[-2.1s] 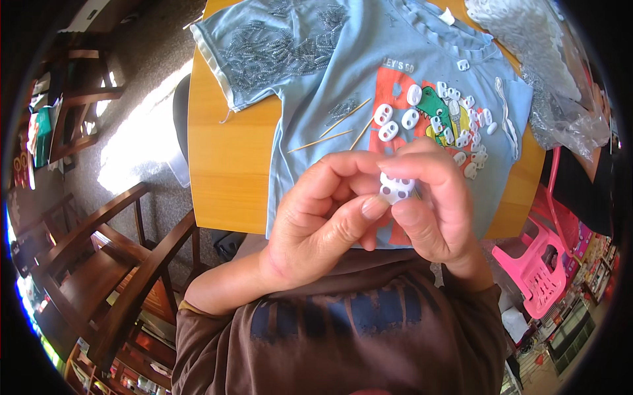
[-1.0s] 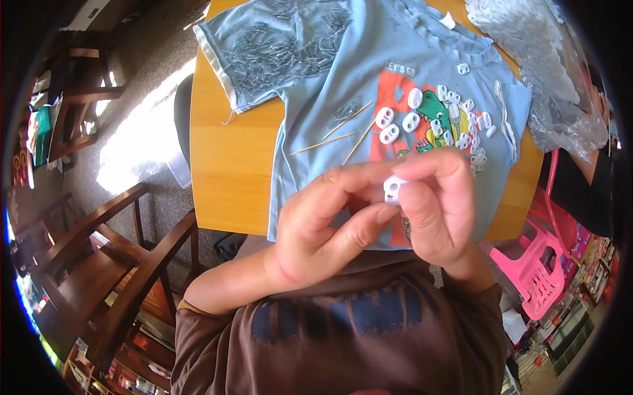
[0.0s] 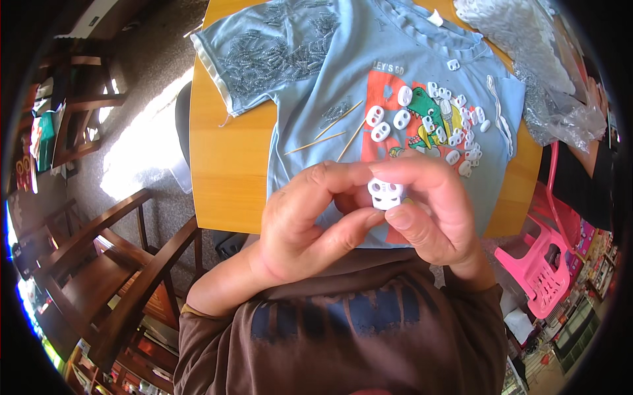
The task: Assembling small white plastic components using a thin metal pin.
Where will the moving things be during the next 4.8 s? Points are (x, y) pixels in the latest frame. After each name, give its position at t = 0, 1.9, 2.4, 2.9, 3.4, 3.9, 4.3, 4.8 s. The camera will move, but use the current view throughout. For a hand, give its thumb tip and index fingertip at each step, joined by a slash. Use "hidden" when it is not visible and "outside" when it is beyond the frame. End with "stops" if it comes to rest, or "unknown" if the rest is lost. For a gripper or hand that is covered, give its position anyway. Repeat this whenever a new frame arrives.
white plastic cord lock: (385, 194) (152, 168) hidden hidden hidden hidden hidden hidden
left hand: (372, 215)/(371, 168) (168, 180)/(161, 169) (150, 138)/(133, 115) (381, 101)/(384, 93) (381, 102)/(392, 92) (437, 99)/(465, 98) (422, 127)/(442, 117) (435, 117)/(440, 113)
right hand: (387, 214)/(380, 169) (402, 182)/(394, 146) (510, 128)/(493, 105) (491, 117)/(471, 100) (472, 113)/(457, 98) (485, 109)/(462, 105) (499, 93)/(473, 97) (501, 93)/(480, 103)

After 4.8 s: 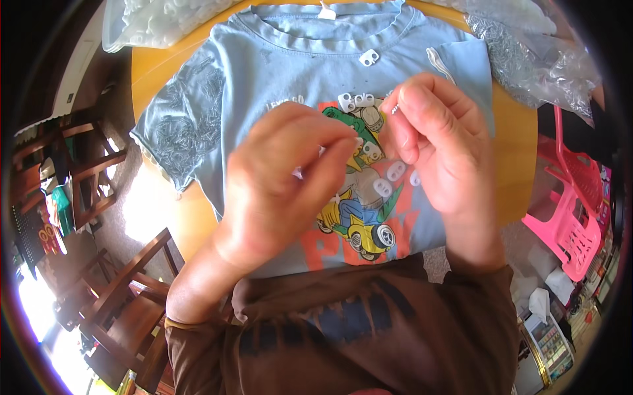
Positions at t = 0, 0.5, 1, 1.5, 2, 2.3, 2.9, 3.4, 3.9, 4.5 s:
small metal spring pin: (395, 110) (369, 122) (368, 131) (366, 127) (364, 124) (363, 122) (336, 138) (312, 152) (211, 198) (239, 208)
white two-hole cord lock plunger: hidden (359, 141) (354, 136) (352, 137) (352, 135) (362, 131) (357, 128) (298, 150) (198, 202) (226, 211)
white oval cord lock housing: hidden hidden hidden hidden hidden hidden hidden hidden (314, 158) (279, 187)
left hand: (339, 147)/(345, 140) (348, 152)/(342, 132) (347, 152)/(340, 131) (350, 154)/(339, 137) (351, 148)/(339, 136) (349, 149)/(347, 128) (349, 162)/(339, 126) (294, 167)/(290, 136) (191, 214)/(185, 189) (226, 224)/(224, 199)
right hand: (418, 84)/(393, 109) (394, 117)/(368, 130) (391, 117)/(366, 131) (373, 132)/(369, 142) (377, 130)/(368, 135) (378, 128)/(377, 126) (370, 137)/(371, 141) (329, 166)/(319, 154) (334, 157)/(324, 148) (290, 173)/(281, 160)

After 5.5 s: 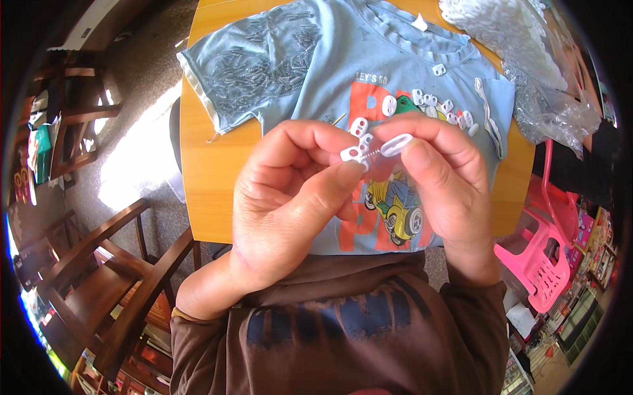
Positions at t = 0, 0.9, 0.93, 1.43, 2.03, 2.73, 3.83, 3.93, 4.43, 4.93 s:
white two-hole cord lock plunger: (353, 156) (363, 161) (363, 161) (367, 158) (379, 172) (390, 192) (397, 196) (396, 197) (394, 216) (393, 233)
white oval cord lock housing: (396, 145) (391, 155) (391, 155) (381, 158) (390, 163) (396, 181) (399, 185) (398, 187) (395, 208) (394, 228)
left hand: (351, 166)/(347, 142) (362, 175)/(357, 156) (363, 176)/(358, 156) (361, 178)/(366, 147) (367, 191)/(374, 138) (376, 215)/(385, 160) (384, 216)/(377, 177) (385, 218)/(375, 181) (383, 236)/(370, 207) (382, 244)/(373, 223)
right hand: (414, 148)/(383, 127) (401, 158)/(378, 132) (400, 159)/(379, 130) (390, 162)/(387, 145) (386, 185)/(388, 136) (394, 205)/(386, 147) (405, 204)/(389, 153) (406, 205)/(388, 154) (409, 228)/(385, 181) (405, 243)/(384, 209)

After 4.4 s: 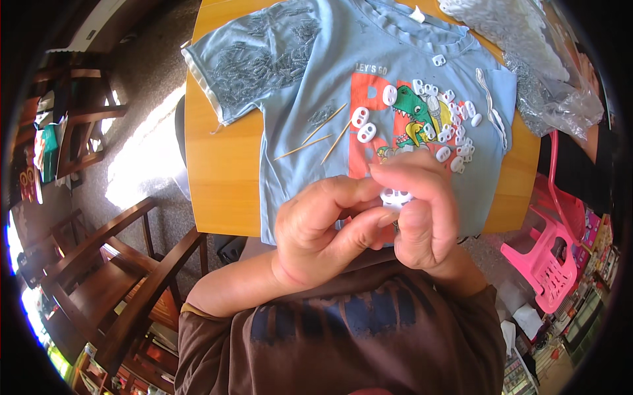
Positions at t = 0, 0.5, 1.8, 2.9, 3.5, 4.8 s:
white two-hole cord lock plunger: (395, 201) (393, 218) hidden hidden hidden hidden
white oval cord lock housing: (396, 194) (394, 213) hidden hidden hidden hidden
white oval cord lock housing: (366, 132) (366, 132) (347, 140) (269, 176) (301, 190) (304, 186)
left hand: (384, 224)/(371, 195) (383, 231)/(374, 210) (146, 170)/(140, 165) (272, 189)/(279, 173) (297, 199)/(305, 176) (296, 191)/(301, 171)
right hand: (409, 211)/(383, 164) (405, 227)/(382, 192) (364, 145)/(368, 137) (326, 121)/(316, 104) (334, 121)/(335, 115) (337, 107)/(335, 100)

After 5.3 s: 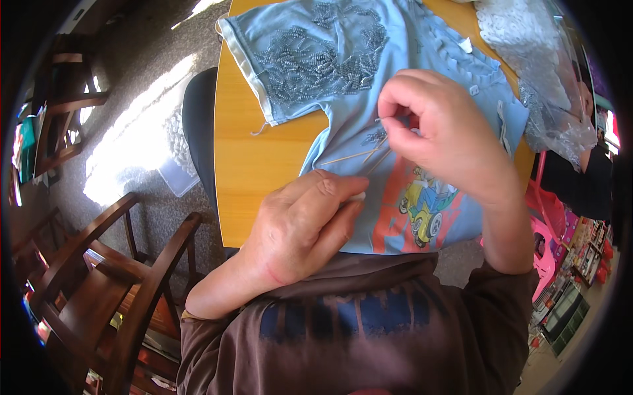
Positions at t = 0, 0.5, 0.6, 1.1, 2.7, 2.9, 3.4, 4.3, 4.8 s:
white oval cord lock housing: (358, 197) (371, 193) (373, 192) (386, 189) stops
small metal spring pin: (379, 120) (455, 138) (448, 161) hidden hidden hidden hidden hidden (420, 196)
white two-hole cord lock plunger: hidden hidden hidden hidden (468, 119) (486, 145) (466, 177) (450, 179) (408, 194)
left hand: (347, 203)/(362, 182) (348, 208)/(366, 187) (355, 209)/(375, 186) (406, 237)/(413, 220) (464, 114)/(468, 108) (486, 144)/(480, 137) (459, 181)/(462, 167) (440, 189)/(444, 182) (397, 203)/(406, 190)
right hand: (400, 119)/(402, 118) (461, 152)/(466, 133) (457, 174)/(463, 154) (431, 229)/(436, 208) (471, 219)/(470, 213) (499, 182)/(493, 176) (483, 186)/(472, 177) (461, 190)/(459, 185) (432, 205)/(438, 190)

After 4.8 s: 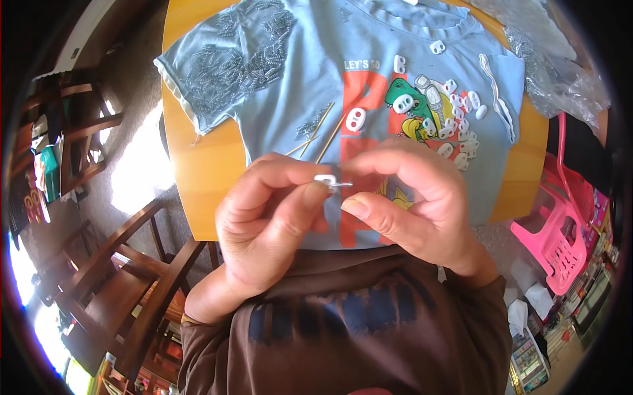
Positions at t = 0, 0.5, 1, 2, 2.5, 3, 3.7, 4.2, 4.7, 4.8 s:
white oval cord lock housing: (320, 179) (320, 179) (325, 179) (342, 179) (340, 174) (332, 172) (340, 186) (341, 204) (339, 205) (343, 200)
small metal spring pin: (342, 184) (267, 181) (269, 182) (335, 177) hidden hidden hidden hidden hidden hidden
white two-hole cord lock plunger: (325, 183) (253, 180) (254, 181) (318, 175) (331, 174) (332, 184) (341, 197) (345, 213) (343, 209) (347, 204)
left hand: (315, 194)/(319, 179) (241, 186)/(249, 172) (244, 186)/(250, 173) (310, 184)/(306, 172) (323, 190)/(323, 173) (324, 201)/(323, 140) (331, 221)/(333, 161) (335, 234)/(336, 182) (336, 229)/(338, 192) (340, 223)/(343, 190)
right hand: (358, 193)/(364, 174) (349, 179)/(336, 158) (342, 196)/(332, 186) (369, 175)/(347, 148) (361, 175)/(351, 147) (345, 196)/(336, 148) (346, 213)/(330, 162) (350, 228)/(331, 182) (349, 215)/(336, 190) (354, 209)/(341, 184)

